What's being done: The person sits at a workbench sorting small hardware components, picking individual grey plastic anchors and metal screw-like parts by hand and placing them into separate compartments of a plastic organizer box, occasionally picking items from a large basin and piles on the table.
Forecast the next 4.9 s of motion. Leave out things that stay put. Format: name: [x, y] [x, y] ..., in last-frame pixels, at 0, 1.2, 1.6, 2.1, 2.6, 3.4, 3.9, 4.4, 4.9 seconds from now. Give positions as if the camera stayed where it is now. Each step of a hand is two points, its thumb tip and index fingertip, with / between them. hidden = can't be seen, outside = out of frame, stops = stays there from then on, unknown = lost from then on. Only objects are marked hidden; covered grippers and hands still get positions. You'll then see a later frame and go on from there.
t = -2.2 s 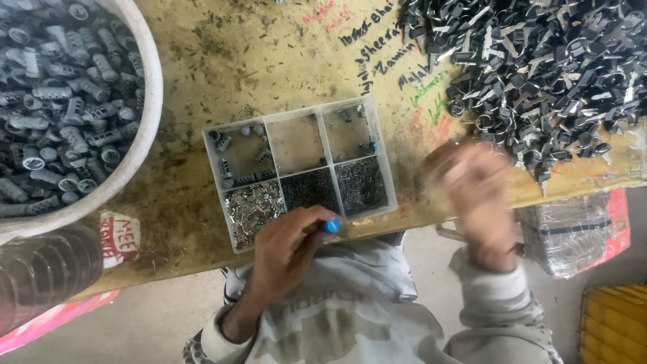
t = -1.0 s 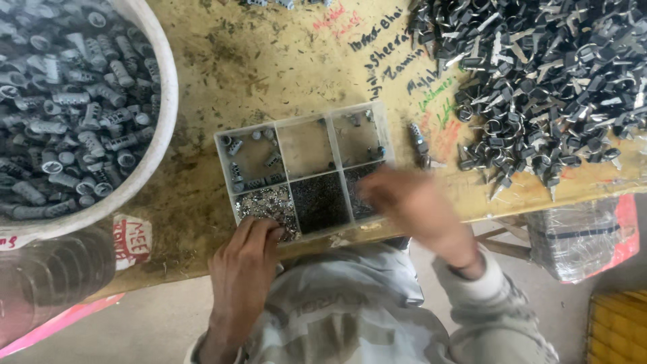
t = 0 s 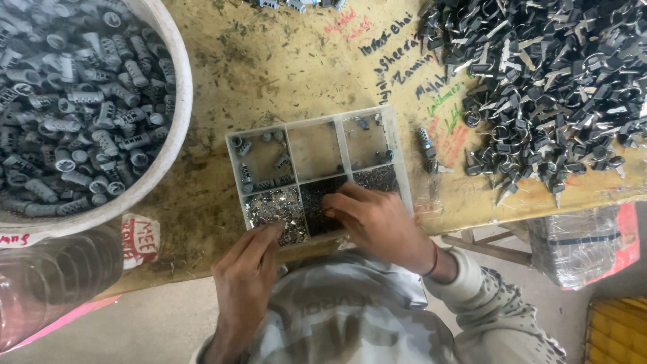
left hand: [275, 240]/[277, 225] [319, 239]/[320, 228] [323, 245]/[325, 231] [330, 242]/[331, 240] [330, 239]/[330, 234] [339, 239]/[342, 233] [335, 237]/[338, 232] [339, 242]/[340, 238] [328, 248]/[331, 246]
right hand: [338, 215]/[328, 204] [337, 238]/[335, 226] [336, 242]/[340, 228] [380, 212]/[372, 202] [385, 198]/[389, 192] [369, 229]/[366, 218] [352, 240]/[353, 236] [354, 242]/[357, 233] [337, 227]/[332, 212]

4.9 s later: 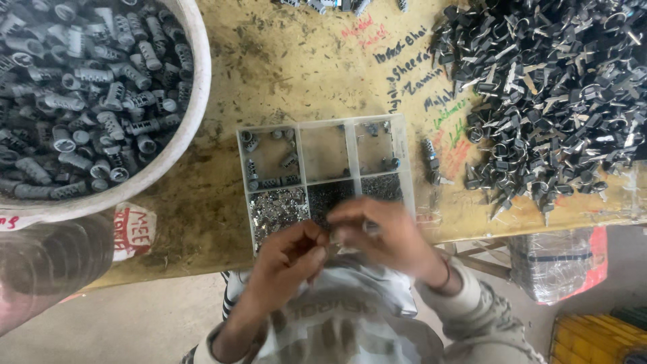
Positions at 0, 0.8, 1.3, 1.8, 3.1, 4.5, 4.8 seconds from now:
left hand: [322, 252]/[325, 250] [330, 264]/[332, 257] [324, 261]/[326, 256] [321, 260]/[320, 257] [314, 246]/[310, 249] [327, 235]/[319, 240] [334, 241]/[328, 226]
right hand: [334, 231]/[331, 216] [302, 183]/[276, 165] [290, 179]/[267, 165] [282, 179]/[263, 160] [340, 248]/[324, 225] [349, 232]/[332, 218] [342, 238]/[341, 219]

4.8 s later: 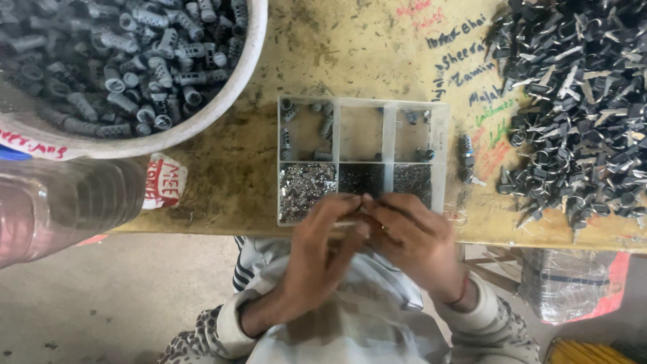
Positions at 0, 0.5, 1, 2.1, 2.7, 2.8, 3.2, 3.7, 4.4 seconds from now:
black-headed keys on a ring with a grey lock cylinder: [467, 160] [467, 160] [467, 160] [467, 160] [467, 160] [467, 160] [469, 168] [467, 172] [405, 213]
grey lock cylinder with blue cap: hidden hidden hidden hidden [381, 246] [378, 245] [374, 241] [370, 237] [374, 235]
left hand: [360, 229]/[356, 213] [351, 217]/[354, 209] [355, 227]/[362, 217] [351, 246]/[370, 224] [376, 254]/[380, 232] [376, 251]/[379, 230] [372, 246]/[373, 226] [370, 247]/[369, 223] [367, 241]/[367, 222]
right hand: [367, 227]/[370, 207] [434, 150]/[426, 145] [454, 164]/[445, 150] [379, 233]/[379, 205] [424, 229]/[415, 199] [461, 196]/[462, 175] [466, 187]/[480, 165] [462, 180]/[470, 168] [396, 241]/[424, 223]

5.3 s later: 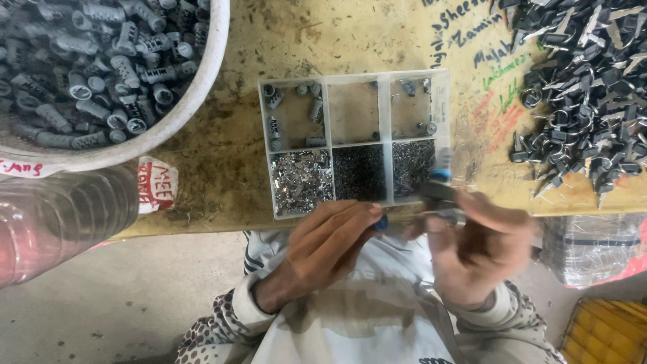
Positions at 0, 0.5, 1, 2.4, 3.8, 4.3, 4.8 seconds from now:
black-headed keys on a ring with a grey lock cylinder: [437, 191] [410, 195] [396, 193] [379, 204] [442, 201] [394, 226] [390, 225]
grey lock cylinder with blue cap: [379, 222] [380, 225] [382, 231] [366, 233] [360, 248] [357, 241] [354, 231]
left hand: [377, 229]/[373, 207] [374, 228]/[368, 210] [373, 236]/[373, 213] [363, 240]/[362, 215] [363, 253]/[360, 236] [358, 247]/[352, 228] [355, 234]/[347, 216]
right hand: [433, 212]/[464, 190] [409, 225]/[437, 202] [410, 212]/[423, 193] [373, 249]/[385, 211] [469, 217]/[470, 198] [404, 250]/[410, 239] [398, 246]/[392, 241]

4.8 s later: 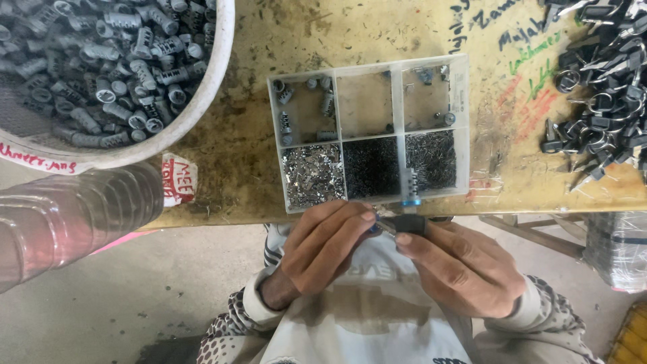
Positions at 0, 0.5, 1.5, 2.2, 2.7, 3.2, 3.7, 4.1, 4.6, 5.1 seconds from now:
black-headed keys on a ring with a grey lock cylinder: [409, 219] [402, 216] [399, 219] [432, 203] [391, 194] hidden hidden hidden hidden hidden
grey lock cylinder with blue cap: [373, 225] [365, 214] [366, 234] [354, 222] [368, 226] hidden hidden hidden hidden hidden
left hand: [375, 228]/[365, 209] [365, 216]/[357, 201] [368, 238]/[363, 214] [344, 231]/[358, 208] [373, 229]/[368, 206] [349, 234]/[357, 241] [321, 198]/[320, 188] [325, 194]/[325, 184] [326, 199]/[328, 186] [385, 197]/[388, 185]
right hand: [420, 240]/[412, 235] [415, 233]/[406, 229] [401, 240]/[386, 232] [442, 224]/[454, 190] [383, 229]/[392, 199] [426, 248]/[416, 193] [402, 188]/[396, 181] [395, 185]/[389, 175] [398, 178]/[395, 171] [406, 188]/[391, 193]

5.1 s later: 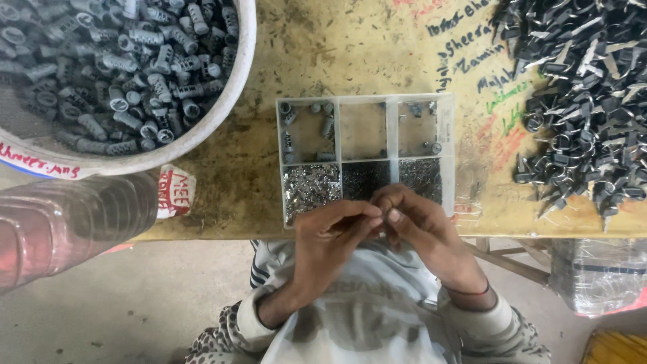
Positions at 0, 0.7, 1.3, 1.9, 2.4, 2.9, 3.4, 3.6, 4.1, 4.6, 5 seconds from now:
left hand: [372, 220]/[375, 208] [366, 224]/[368, 217] [360, 224]/[362, 219] [367, 228]/[373, 224] [370, 231]/[377, 224] [367, 236]/[369, 232] [361, 230]/[364, 227] [363, 233]/[366, 230] [365, 239]/[367, 237] [364, 236]/[367, 233] [365, 231]/[369, 227]
right hand: [392, 212]/[378, 216] [380, 219]/[380, 199] [435, 197]/[433, 184] [388, 237]/[390, 228] [388, 238]/[390, 230] [382, 240]/[379, 229] [436, 158]/[422, 150] [455, 150]/[436, 135] [440, 150]/[426, 140] [428, 149]/[415, 129] [356, 137]/[352, 129]

